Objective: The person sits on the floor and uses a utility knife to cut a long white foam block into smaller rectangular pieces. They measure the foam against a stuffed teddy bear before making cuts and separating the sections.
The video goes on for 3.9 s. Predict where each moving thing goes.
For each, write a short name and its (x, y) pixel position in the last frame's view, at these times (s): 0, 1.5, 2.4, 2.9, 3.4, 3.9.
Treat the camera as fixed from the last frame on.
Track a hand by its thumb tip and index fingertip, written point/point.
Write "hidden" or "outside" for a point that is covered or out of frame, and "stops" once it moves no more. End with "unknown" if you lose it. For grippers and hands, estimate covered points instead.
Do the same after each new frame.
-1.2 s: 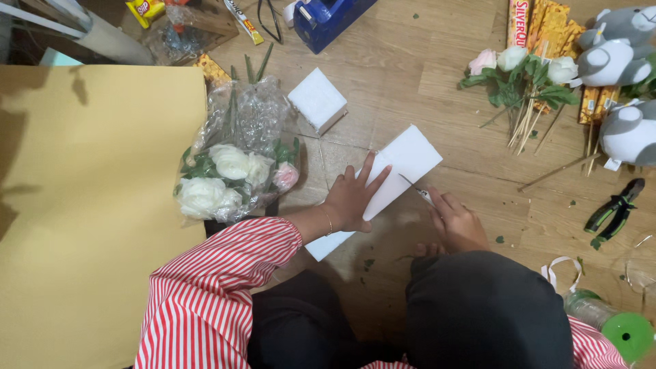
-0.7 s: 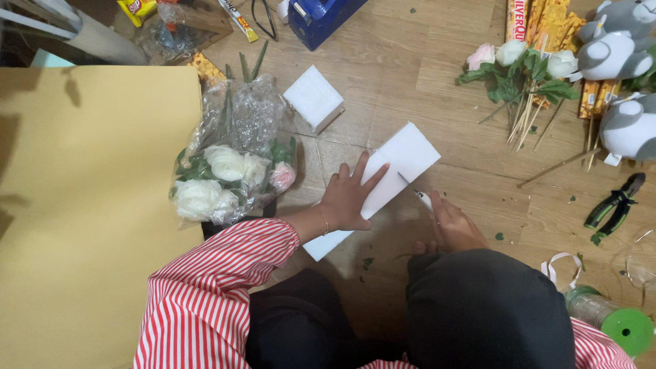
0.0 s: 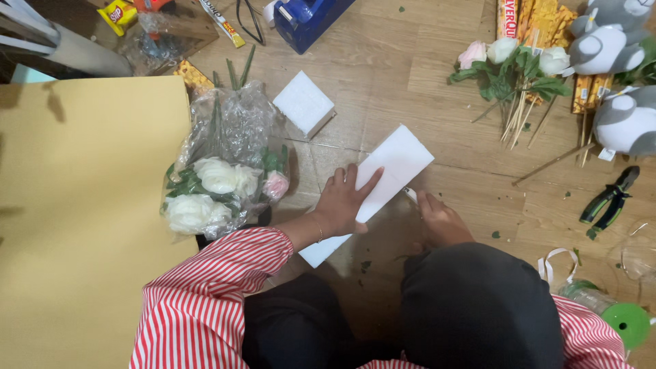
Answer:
long white foam block: (368, 194) (371, 197) (369, 198) (364, 197) (381, 185) (382, 183)
white utility knife: (413, 196) (411, 195) (409, 195) (452, 209) (488, 216) (488, 216)
left hand: (364, 225)/(379, 169) (367, 228)/(381, 174) (367, 226)/(380, 173) (362, 227)/(374, 163) (371, 228)/(389, 151) (370, 233)/(391, 155)
right hand: (414, 247)/(418, 195) (424, 212)/(415, 191) (420, 213)/(414, 189) (456, 219)/(457, 206) (460, 173)/(473, 113) (468, 174)/(467, 122)

